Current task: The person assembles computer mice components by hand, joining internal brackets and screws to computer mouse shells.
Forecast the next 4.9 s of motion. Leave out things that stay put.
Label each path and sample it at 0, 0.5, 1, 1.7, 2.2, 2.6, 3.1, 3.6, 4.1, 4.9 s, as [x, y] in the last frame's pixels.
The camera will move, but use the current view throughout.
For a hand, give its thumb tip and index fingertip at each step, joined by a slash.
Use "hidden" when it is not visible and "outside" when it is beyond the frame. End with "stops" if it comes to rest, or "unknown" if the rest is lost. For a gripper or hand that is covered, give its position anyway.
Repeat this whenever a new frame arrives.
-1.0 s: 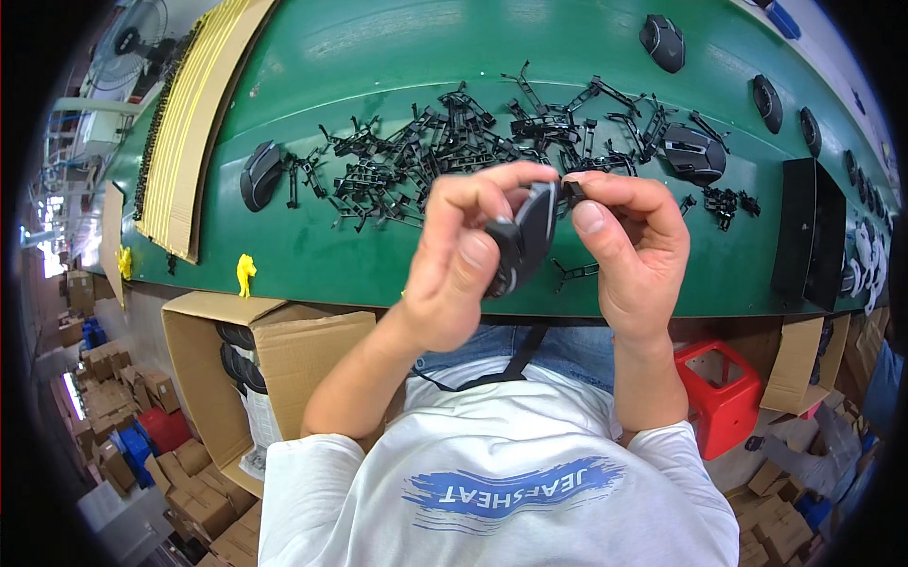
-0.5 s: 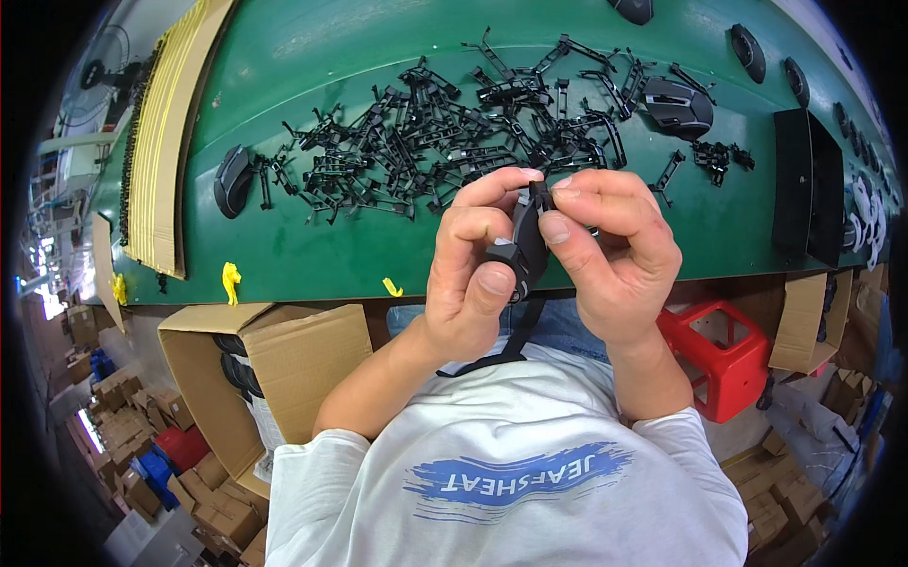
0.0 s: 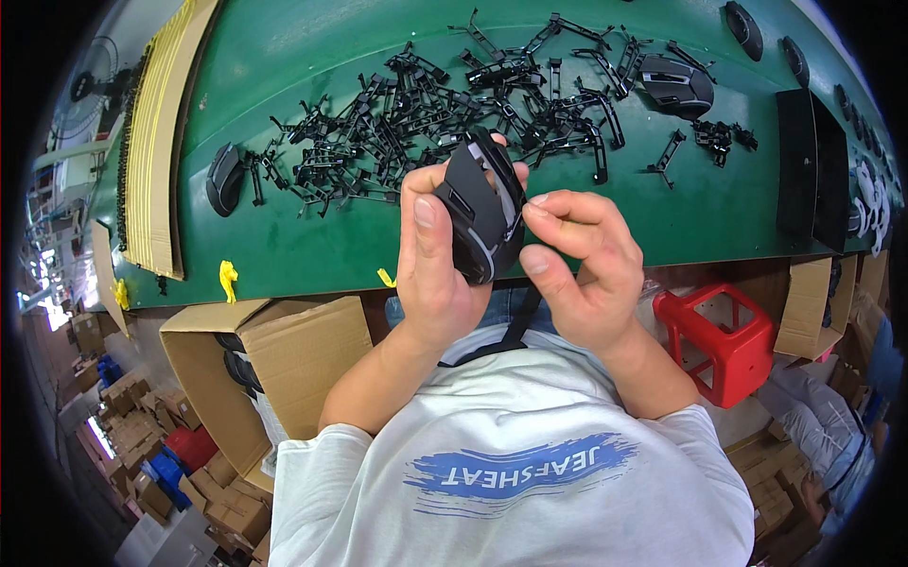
black mouse shell with grey underside: [482, 207] [513, 226] [516, 238] [572, 254] [534, 264] [560, 255] [547, 263] [544, 251] [557, 264] [550, 273]
long black plastic bracket: [498, 173] [532, 189] [534, 210] hidden hidden hidden hidden hidden hidden hidden
small black plastic button piece: hidden hidden hidden [788, 170] [757, 150] [727, 222] [647, 228] [533, 240] hidden hidden
left hand: [435, 213]/[468, 172] [516, 255]/[512, 173] [539, 259]/[509, 175] [591, 309]/[523, 151] [481, 218]/[551, 184] [511, 196]/[583, 192] [511, 204]/[564, 202] [510, 202]/[552, 192] [535, 227]/[573, 205] [526, 274]/[547, 221]
right hand: [522, 249]/[532, 221] [551, 245]/[555, 224] [555, 286]/[542, 263] [585, 316]/[589, 248] [752, 154]/[759, 143] [721, 223]/[718, 202] [556, 256]/[563, 232] [554, 243]/[562, 231] [550, 244]/[566, 174] [529, 275]/[530, 200]

